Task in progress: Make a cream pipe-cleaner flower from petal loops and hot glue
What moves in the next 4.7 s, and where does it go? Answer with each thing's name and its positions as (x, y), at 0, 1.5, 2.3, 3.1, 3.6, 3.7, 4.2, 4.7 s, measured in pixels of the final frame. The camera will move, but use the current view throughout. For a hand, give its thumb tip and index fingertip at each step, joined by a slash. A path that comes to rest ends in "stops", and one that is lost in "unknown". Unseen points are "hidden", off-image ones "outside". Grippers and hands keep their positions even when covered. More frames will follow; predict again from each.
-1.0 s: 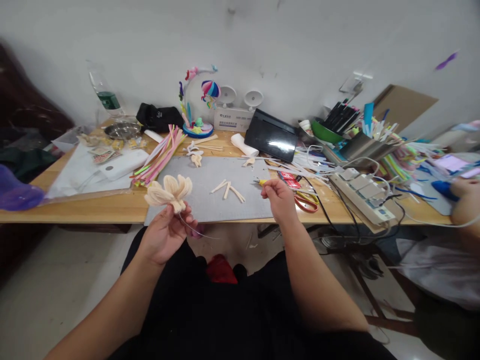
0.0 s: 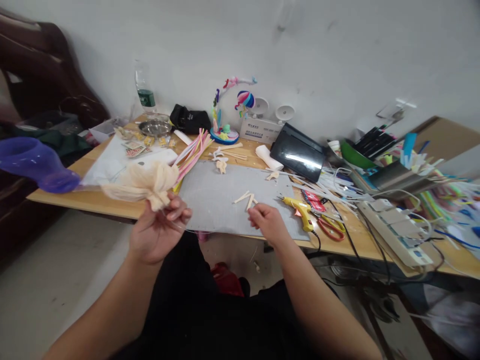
cream pipe-cleaner flower: (146, 184) (219, 198) (235, 206) (239, 215) (239, 215) (238, 215) (216, 204) (216, 205)
yellow hot glue gun: (301, 210) (301, 210) (332, 212) (325, 292) (309, 284) (309, 285) (319, 218) (315, 211)
cream pipe-cleaner petal loop: (223, 166) (255, 199) (270, 210) stops
left hand: (156, 193)/(170, 195) (220, 215)/(231, 218) (236, 220)/(246, 223) (242, 232)/(246, 229) (242, 233)/(247, 227) (241, 233)/(246, 226) (220, 220)/(226, 218) (220, 219)/(223, 217)
right hand: (245, 209)/(245, 218) (250, 210)/(246, 209) (309, 221)/(310, 220) (267, 269)/(268, 268) (261, 268)/(278, 280) (261, 269)/(278, 281) (293, 219)/(292, 219) (285, 211)/(283, 215)

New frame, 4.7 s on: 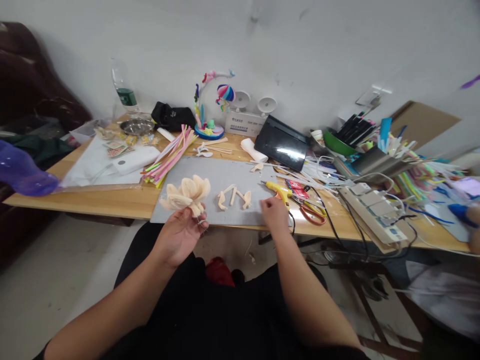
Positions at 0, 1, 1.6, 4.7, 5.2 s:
cream pipe-cleaner flower: (187, 195) (198, 203) (194, 205) (184, 230) (179, 224)
cream pipe-cleaner petal loop: (247, 199) (217, 201) (211, 200) (197, 249) (186, 241)
left hand: (191, 208)/(196, 207) (201, 220)/(210, 216) (205, 223)/(206, 210) (203, 243)/(189, 231) (199, 234)/(182, 220)
right hand: (266, 200)/(265, 205) (228, 223)/(226, 220) (220, 228)/(209, 214) (207, 243)/(210, 232) (211, 248)/(216, 230)

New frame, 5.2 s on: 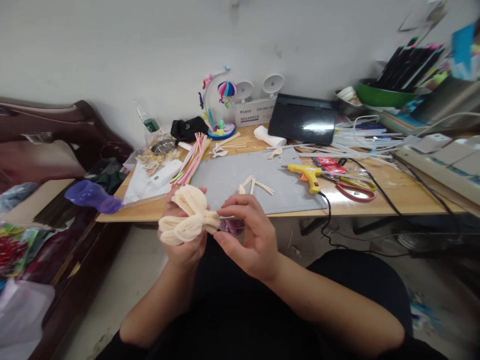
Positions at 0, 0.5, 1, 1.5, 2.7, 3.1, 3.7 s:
cream pipe-cleaner flower: (187, 216) (193, 209) (208, 189) (202, 197) (214, 203) (219, 198) (184, 186)
cream pipe-cleaner petal loop: (191, 228) (200, 217) hidden hidden hidden hidden hidden
left hand: (207, 223)/(194, 214) (207, 220)/(191, 204) (205, 207)/(218, 194) (209, 205)/(230, 197) unknown
right hand: (219, 233)/(219, 216) (212, 241)/(218, 206) (241, 215)/(234, 212) (236, 225)/(228, 217) (229, 216)/(232, 214) (231, 211)/(235, 216) (299, 261)/(301, 264)

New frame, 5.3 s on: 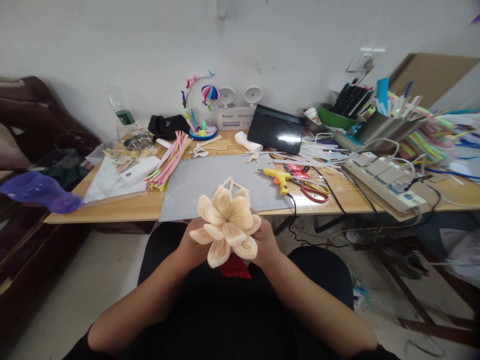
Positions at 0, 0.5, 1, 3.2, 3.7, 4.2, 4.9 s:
cream pipe-cleaner flower: (226, 225) (223, 234) (226, 236) hidden (210, 232) (228, 253) (206, 179)
right hand: (225, 234)/(225, 232) (224, 236)/(243, 247) (228, 237)/(248, 253) (224, 228)/(207, 188) (209, 260)/(194, 213) (205, 234)/(188, 236) (225, 198)/(220, 192)

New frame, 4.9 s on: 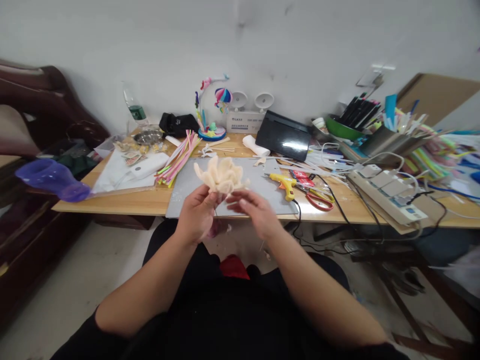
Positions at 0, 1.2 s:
cream pipe-cleaner flower: (221, 177) (248, 155)
left hand: (220, 194)/(220, 195) (209, 207)/(206, 205)
right hand: (237, 197)/(231, 191) (237, 204)/(229, 207)

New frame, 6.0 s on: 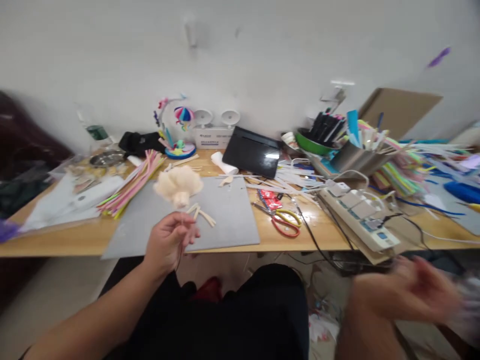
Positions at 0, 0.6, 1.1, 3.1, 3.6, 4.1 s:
cream pipe-cleaner flower: (179, 185) (109, 217) (113, 233) outside (142, 330) (158, 303)
left hand: (192, 226)/(193, 222) (126, 307)/(135, 273) (123, 338)/(128, 294) outside/(117, 355) outside (147, 356)/(153, 292)
right hand: (361, 241)/(361, 231) (122, 320)/(102, 328) (130, 288)/(133, 298) unknown

